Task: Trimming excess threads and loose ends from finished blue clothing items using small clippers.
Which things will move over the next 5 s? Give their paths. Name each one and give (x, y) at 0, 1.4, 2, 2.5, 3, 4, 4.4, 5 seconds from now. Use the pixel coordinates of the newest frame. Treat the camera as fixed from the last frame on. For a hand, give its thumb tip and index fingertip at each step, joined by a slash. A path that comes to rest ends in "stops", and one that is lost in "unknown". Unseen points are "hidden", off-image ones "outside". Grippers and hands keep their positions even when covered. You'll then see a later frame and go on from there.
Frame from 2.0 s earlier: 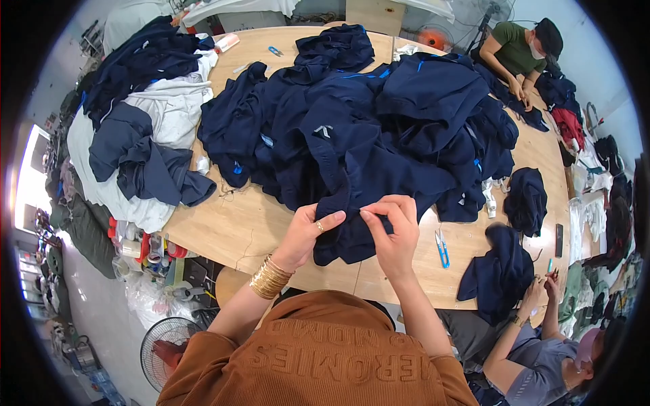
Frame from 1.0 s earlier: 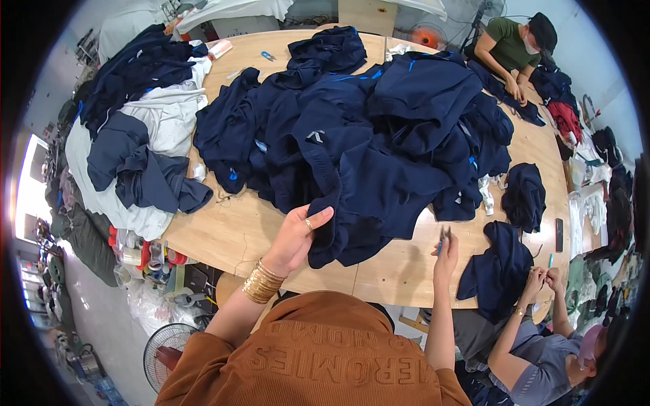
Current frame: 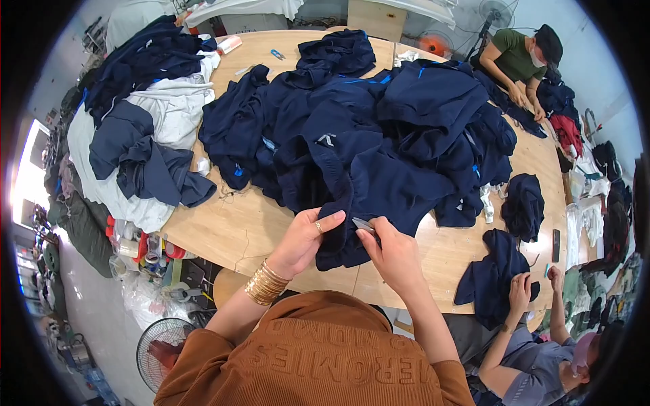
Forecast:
blue thread clippers: (365, 226) (441, 247) stops
navy shorts with white stripe: (364, 193) (388, 205) (443, 244) (395, 263) (408, 280) (418, 220) (342, 237) (357, 244)
left hand: (340, 213)/(349, 211) (346, 205)/(337, 188) (343, 193)/(343, 175) (423, 287)/(425, 275) (429, 389)/(440, 367) (312, 230)/(322, 225) (290, 200)/(301, 204) (270, 175)/(287, 163)
right hand: (360, 233)/(374, 230) (363, 236)/(379, 208) (401, 276)/(394, 233) (364, 254)/(360, 237) (384, 250)/(378, 227) (473, 261)/(491, 214) (390, 249)/(385, 241) (405, 259)/(411, 240)

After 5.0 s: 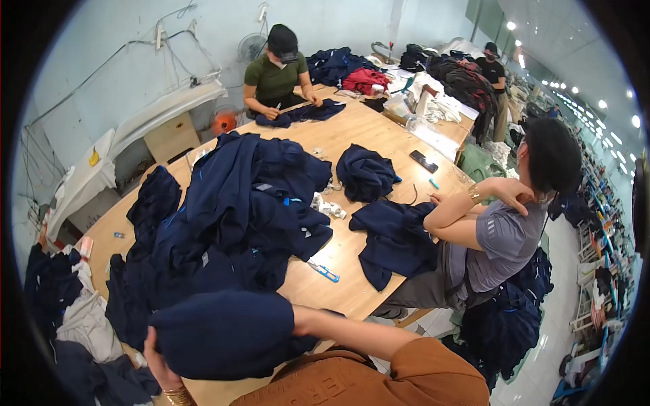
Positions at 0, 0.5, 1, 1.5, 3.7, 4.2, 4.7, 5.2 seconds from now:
navy shorts with white stripe: (225, 335) (240, 317) (263, 316) (249, 304) (222, 304) (223, 308) (215, 309) (222, 304)
left hand: (154, 332)/(158, 318) (235, 326)/(230, 302) (247, 346)/(234, 334) (194, 333)/(188, 311) (166, 288)/(153, 281) (162, 273)/(160, 275) (175, 296)/(177, 293) (187, 302)/(190, 299)
right hand: (269, 317)/(252, 304) (237, 332)/(235, 310) (234, 330)/(217, 301) (285, 260)/(260, 240) unknown

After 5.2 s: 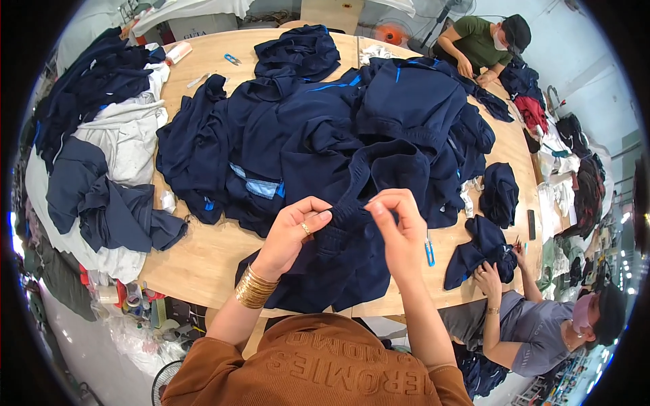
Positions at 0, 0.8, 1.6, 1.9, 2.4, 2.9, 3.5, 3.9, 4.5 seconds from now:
navy shorts with white stripe: (345, 228) (356, 227) (362, 263) (377, 284) (390, 325) (397, 361) (342, 338) (486, 373) hidden
left hand: (328, 213)/(333, 211) (322, 217)/(330, 213) (373, 289)/(351, 211) (411, 288)/(428, 242) (393, 315)/(403, 299) (384, 302)/(381, 303) stops
right hand: (373, 207)/(374, 206) (386, 264)/(392, 264) (390, 273)/(393, 268) (484, 276)/(484, 251) (424, 344)/(405, 338) (411, 368)/(402, 365) (353, 349)/(348, 349) outside (379, 350)/(373, 352)

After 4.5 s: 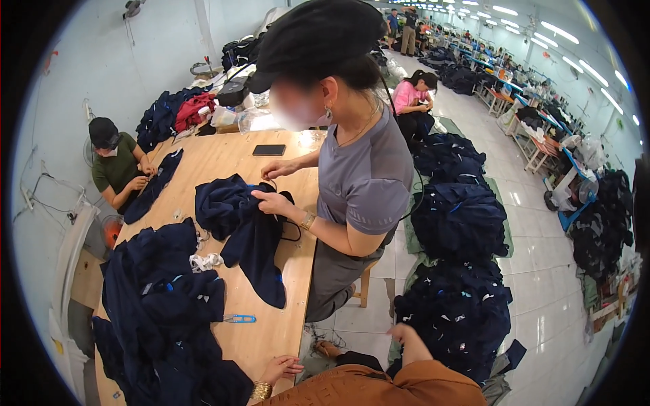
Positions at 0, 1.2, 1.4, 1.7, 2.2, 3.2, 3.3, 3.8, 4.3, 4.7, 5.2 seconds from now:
blue thread clippers: (240, 319) (241, 313) (242, 312) (240, 314) (247, 318) (212, 341) (176, 348) (128, 342) (204, 389) (229, 377) (226, 394)
navy shorts with light blue stripe: outside outside outside (146, 402) (147, 392) outside outside outside outside outside (178, 401)
left hand: (293, 358)/(300, 359) outside outside (131, 385)/(126, 387) (119, 380)/(119, 382) unknown
right hand: (388, 332)/(391, 335) (263, 312)/(250, 298) (263, 309)/(252, 297) (260, 306)/(251, 299) (267, 312)/(259, 304) (204, 333)/(197, 325) (179, 370)/(159, 345) (133, 347)/(129, 338) (218, 381)/(214, 377) (243, 368)/(239, 367) (235, 395)/(236, 389)

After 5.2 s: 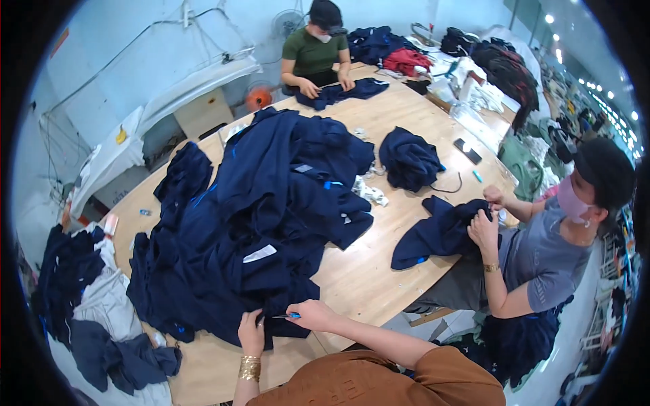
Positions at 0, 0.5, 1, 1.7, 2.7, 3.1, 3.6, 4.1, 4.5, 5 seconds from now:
blue thread clippers: (288, 316) (246, 306) (230, 288) hidden (287, 279) (281, 293) (282, 298) (279, 304) (261, 309) (234, 326)
navy shorts with light blue stripe: (218, 279) (211, 279) (209, 298) (217, 295) (203, 312) (200, 311) (200, 301) (197, 301) (185, 303) (181, 307)
left hand: (262, 319)/(259, 311) (238, 306)/(238, 302) (181, 333)/(180, 331) (188, 357)/(179, 346) (201, 365)/(214, 344) (200, 367)/(206, 342) (256, 327)/(268, 319) (231, 332)/(234, 326) (215, 343)/(215, 333) (218, 344)/(216, 334)
right hand: (289, 319)/(292, 314) (240, 320)/(237, 296) (224, 299)/(227, 295) (261, 265)/(252, 257) (282, 289)/(269, 284) (275, 297)/(263, 295) (273, 304)/(266, 301) (269, 310)/(262, 306) (250, 319)/(244, 316) (223, 329)/(217, 327)

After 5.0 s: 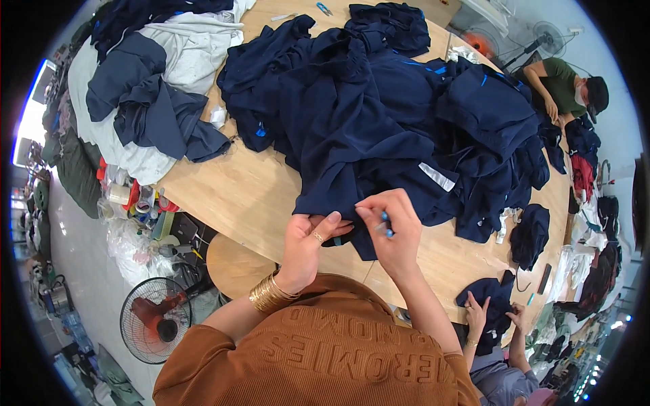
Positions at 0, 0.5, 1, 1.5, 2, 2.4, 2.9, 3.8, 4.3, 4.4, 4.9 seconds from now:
blue thread clippers: (386, 224) (393, 231) (408, 211) (409, 240) (419, 247) (414, 261) (400, 242) (403, 243) (379, 276) (375, 277) (368, 280)
navy shorts with light blue stripe: (340, 137) (340, 141) (340, 135) (344, 143) (354, 146) (356, 148) (350, 144) (346, 139) stops
left hand: (335, 215)/(338, 200) (335, 216)/(340, 204) (327, 183)/(313, 173) (327, 205)/(346, 207) (341, 211)/(352, 205) (351, 223)/(357, 207) (354, 224)/(354, 205) (351, 229)/(348, 200) (350, 235)/(346, 198) (351, 233)/(348, 202) (349, 230)/(349, 204)
right hand: (363, 210)/(364, 205) (362, 218)/(367, 205) (382, 207)/(383, 201) (393, 226)/(390, 216) (400, 235)/(401, 226) (398, 243)/(399, 235) (381, 241)/(398, 216) (379, 245)/(397, 222) (370, 250)/(375, 234) (370, 251)/(374, 234) (372, 256)/(371, 236)

